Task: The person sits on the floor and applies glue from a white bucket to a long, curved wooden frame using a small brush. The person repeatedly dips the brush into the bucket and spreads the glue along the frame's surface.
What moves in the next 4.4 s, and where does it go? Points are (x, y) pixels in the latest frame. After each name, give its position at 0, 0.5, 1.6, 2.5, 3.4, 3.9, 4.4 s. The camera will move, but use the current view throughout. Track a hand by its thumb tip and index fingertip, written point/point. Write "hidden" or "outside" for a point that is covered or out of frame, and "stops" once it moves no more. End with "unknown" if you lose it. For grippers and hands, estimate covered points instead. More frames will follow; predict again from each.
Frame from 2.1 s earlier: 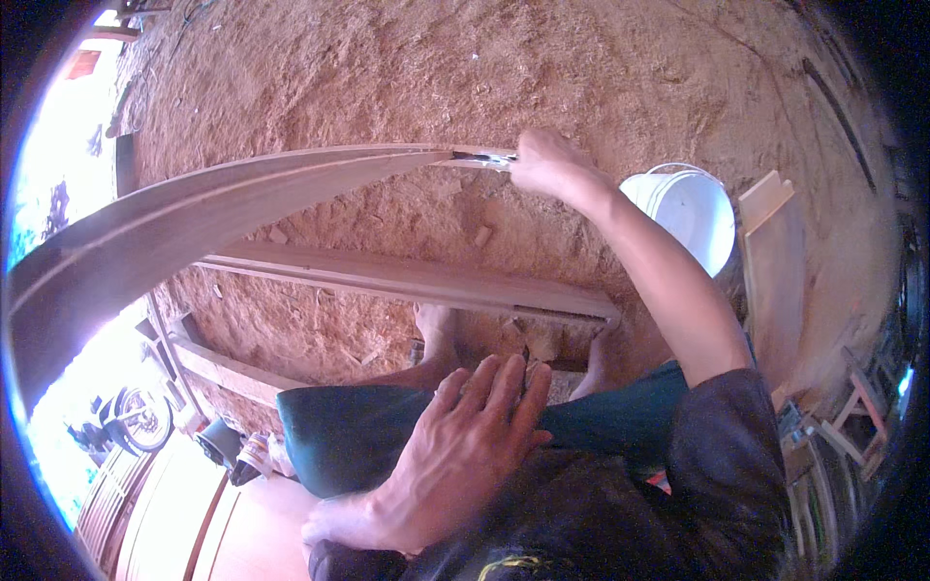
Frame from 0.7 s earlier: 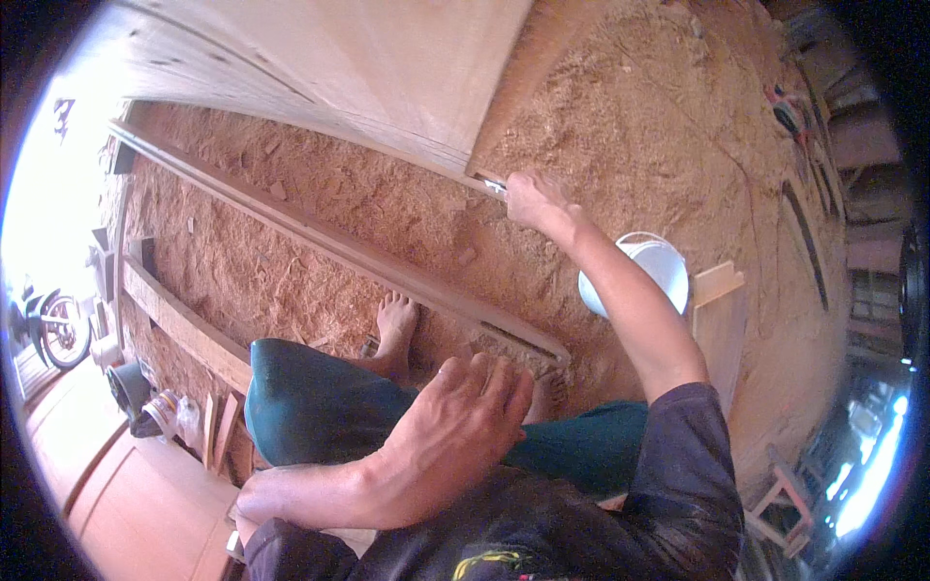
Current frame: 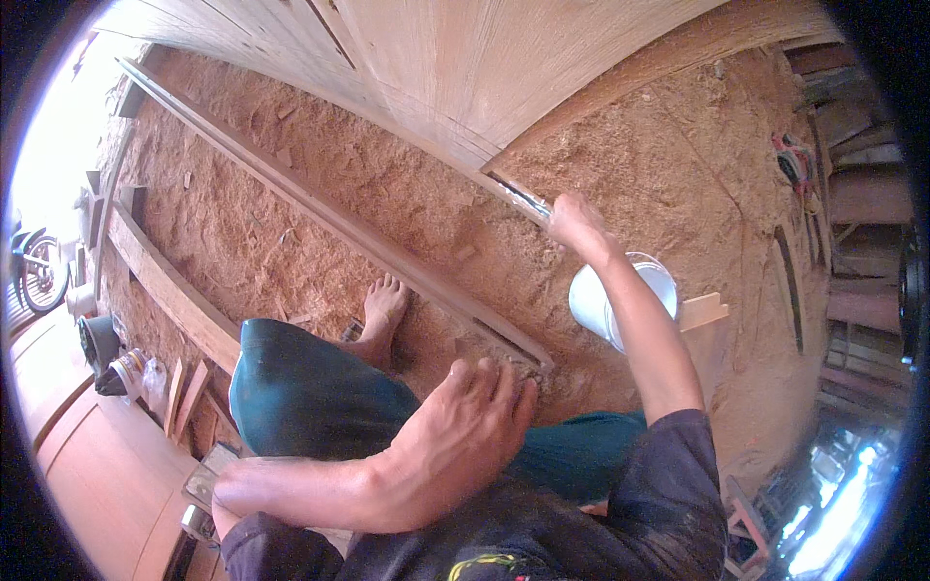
flat metal glue spreader: (536, 206) (542, 206) (516, 196) (537, 195) (521, 194) (558, 219) (524, 194)
left hand: (504, 433)/(522, 380) (514, 439)/(532, 387) (523, 394)/(518, 342) (502, 444)/(509, 386) (491, 463)/(505, 399) (498, 468)/(515, 400) (504, 471)/(516, 410)
right hand: (550, 217)/(556, 219) (563, 209)/(562, 214) (535, 210)/(531, 217) (562, 214)/(554, 207) (544, 210)/(540, 209) (585, 235)/(579, 234) (543, 206)/(540, 206)

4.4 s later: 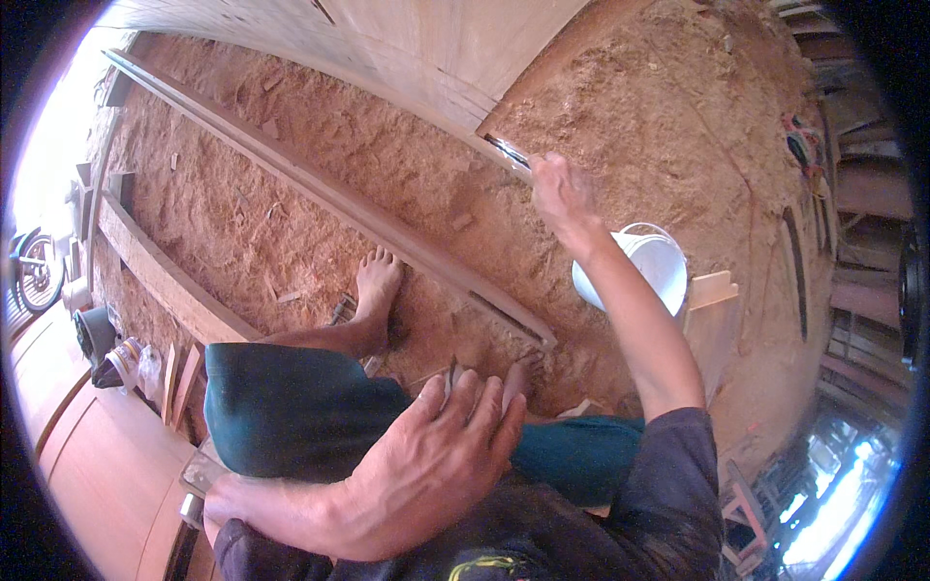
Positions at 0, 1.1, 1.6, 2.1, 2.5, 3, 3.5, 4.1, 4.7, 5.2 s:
flat metal glue spreader: (520, 160) (555, 197) (484, 165) (554, 194) (541, 180) (529, 204) (516, 220) (518, 186) (511, 215) (534, 215)
left hand: (501, 463)/(514, 396) (493, 450)/(521, 380) (479, 435)/(497, 365) (490, 434)/(510, 360) (486, 426)/(505, 355) (498, 425)/(511, 358) (502, 434)/(521, 366) (504, 426)/(511, 357) (507, 439)/(531, 370) (507, 445)/(528, 375)
right hand: (542, 172)/(538, 172) (546, 222)/(545, 220) (484, 195)/(480, 190) (533, 221)/(532, 217) (517, 201)/(524, 203) (508, 224)/(514, 225) (515, 244)/(519, 241) (511, 209)/(498, 218) (512, 242)/(502, 253) (514, 235)/(503, 240)

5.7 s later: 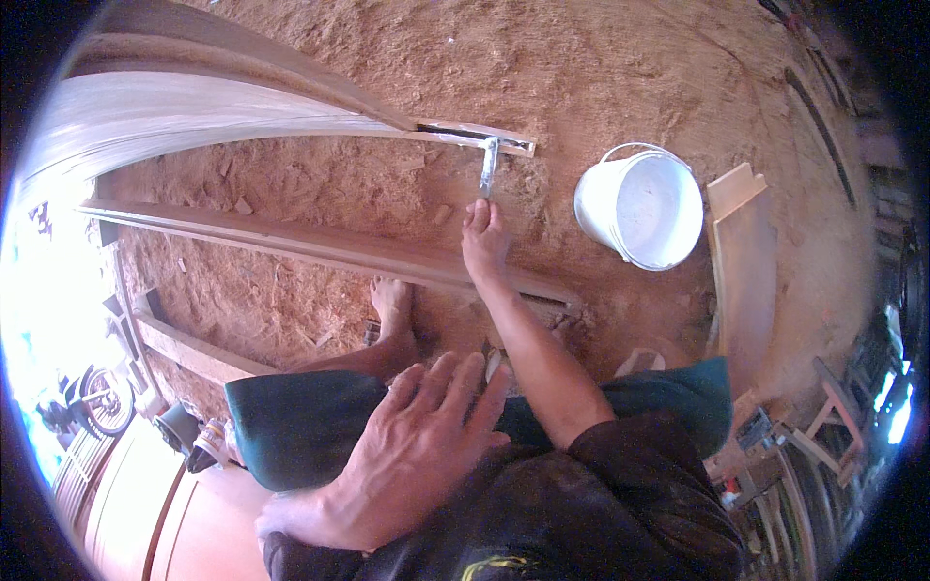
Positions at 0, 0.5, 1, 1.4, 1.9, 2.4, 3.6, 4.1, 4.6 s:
flat metal glue spreader: (488, 170) (433, 162) (514, 158) (555, 150) (557, 151) (547, 142) (541, 136) (524, 129) (538, 124)
left hand: (491, 444)/(494, 369) (487, 441)/(486, 364) (510, 420)/(513, 337) (508, 421)/(513, 338) (507, 454)/(519, 383) (500, 471)/(519, 401) (494, 468)/(501, 396) (500, 469)/(507, 395) (488, 462)/(493, 390)
right hand: (475, 199)/(467, 207) (429, 193)/(426, 202) (528, 194)/(526, 185) (571, 184)/(572, 160) (583, 164)/(582, 153) (579, 142)/(575, 135) (571, 135)/(570, 128) (538, 102)/(540, 99) (568, 113)/(561, 108)

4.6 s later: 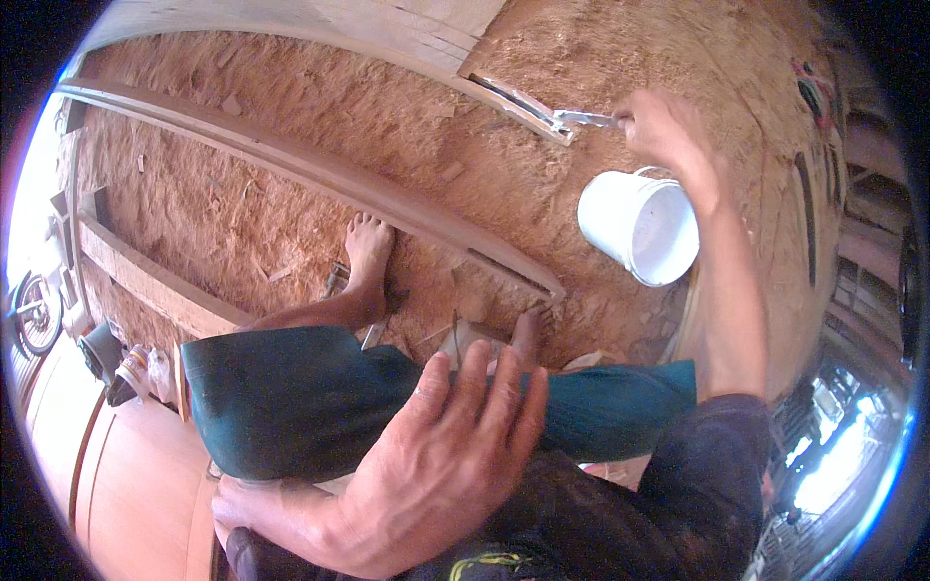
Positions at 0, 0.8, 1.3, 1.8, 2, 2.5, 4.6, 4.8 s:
flat metal glue spreader: (591, 119) (565, 148) (549, 157) (552, 154) (551, 155) (565, 154) (547, 173) (543, 169)
left hand: (507, 450)/(532, 375) (519, 450)/(542, 376) (519, 447)/(542, 370) (515, 440)/(541, 366) (514, 442)/(541, 365) (513, 446)/(544, 369) (532, 368)/(540, 283) (526, 364)/(532, 278)
right hand: (627, 122)/(619, 113) (566, 191)/(570, 173) (553, 202)/(563, 180) (547, 189)/(551, 174) (545, 197)/(551, 181) (559, 187)/(563, 174) (543, 213)/(555, 194) (547, 217)/(554, 195)

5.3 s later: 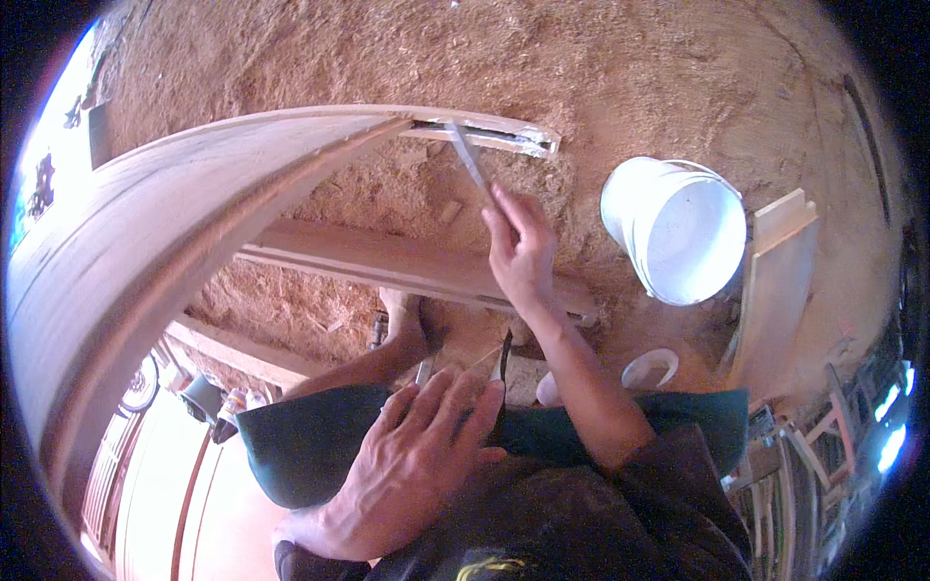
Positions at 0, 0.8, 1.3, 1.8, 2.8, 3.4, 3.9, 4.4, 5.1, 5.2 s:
flat metal glue spreader: (472, 164) (470, 176) (706, 242) (651, 218) (660, 316) (612, 318) (597, 306) (591, 307) (541, 294) (519, 288)
long slotted wooden rail: (356, 254) (356, 254) (356, 254) (356, 254) (346, 259) (351, 244) (351, 226) (353, 224) (347, 225) (342, 226)
left hand: (495, 458)/(491, 388) (507, 474)/(514, 411) (501, 451)/(512, 383) (484, 445)/(490, 378) (395, 297)/(404, 252) (409, 262)/(431, 242) (411, 252)/(436, 227) (417, 254)/(443, 222) (432, 246)/(459, 225) (431, 246)/(455, 228)
right hand: (488, 208)/(494, 182) (527, 210)/(512, 184) (732, 279)/(731, 259) (675, 239)/(673, 232) (688, 350)/(683, 329) (642, 346)/(637, 327) (622, 327)/(615, 309) (623, 341)/(618, 327) (565, 315)/(561, 305) (552, 315)/(548, 303)

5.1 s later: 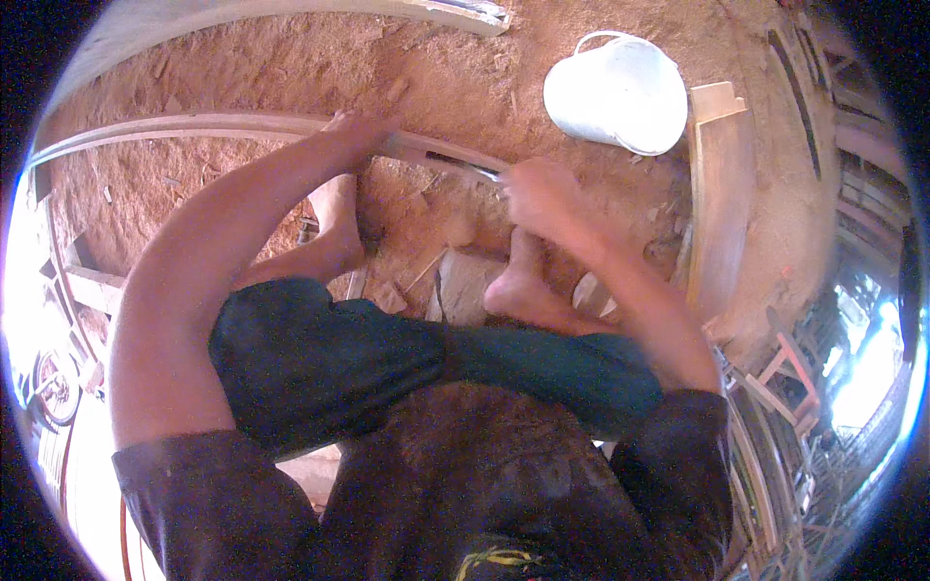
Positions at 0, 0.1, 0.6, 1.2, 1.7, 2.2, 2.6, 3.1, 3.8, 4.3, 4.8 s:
flat metal glue spreader: (488, 174) (464, 168) (553, 206) (541, 192) (542, 189) (546, 192) (551, 197) (460, 166) (508, 145) (481, 188) (455, 185)
long slotted wooden rail: (276, 126) (271, 127) (282, 120) (282, 121) (285, 118) (279, 119) (299, 118) (274, 127) (280, 108) (290, 92) (283, 100)
left hand: (364, 149)/(394, 128) (364, 149)/(389, 130) (363, 145)/(380, 128) (368, 147)/(401, 120) (375, 139)/(393, 128) (373, 145)/(395, 133) (381, 150)/(410, 124) (369, 149)/(383, 138) (368, 131)/(393, 109) (366, 118)/(386, 101) (362, 123)/(396, 91)
right hand: (517, 193)/(509, 188) (503, 193)/(496, 186) (574, 239)/(573, 223) (582, 223)/(576, 217) (580, 216)/(574, 210) (583, 216)/(576, 203) (574, 227)/(569, 216) (490, 193)/(477, 177) (502, 180)/(499, 183) (479, 206)/(467, 213) (454, 208)/(456, 210)

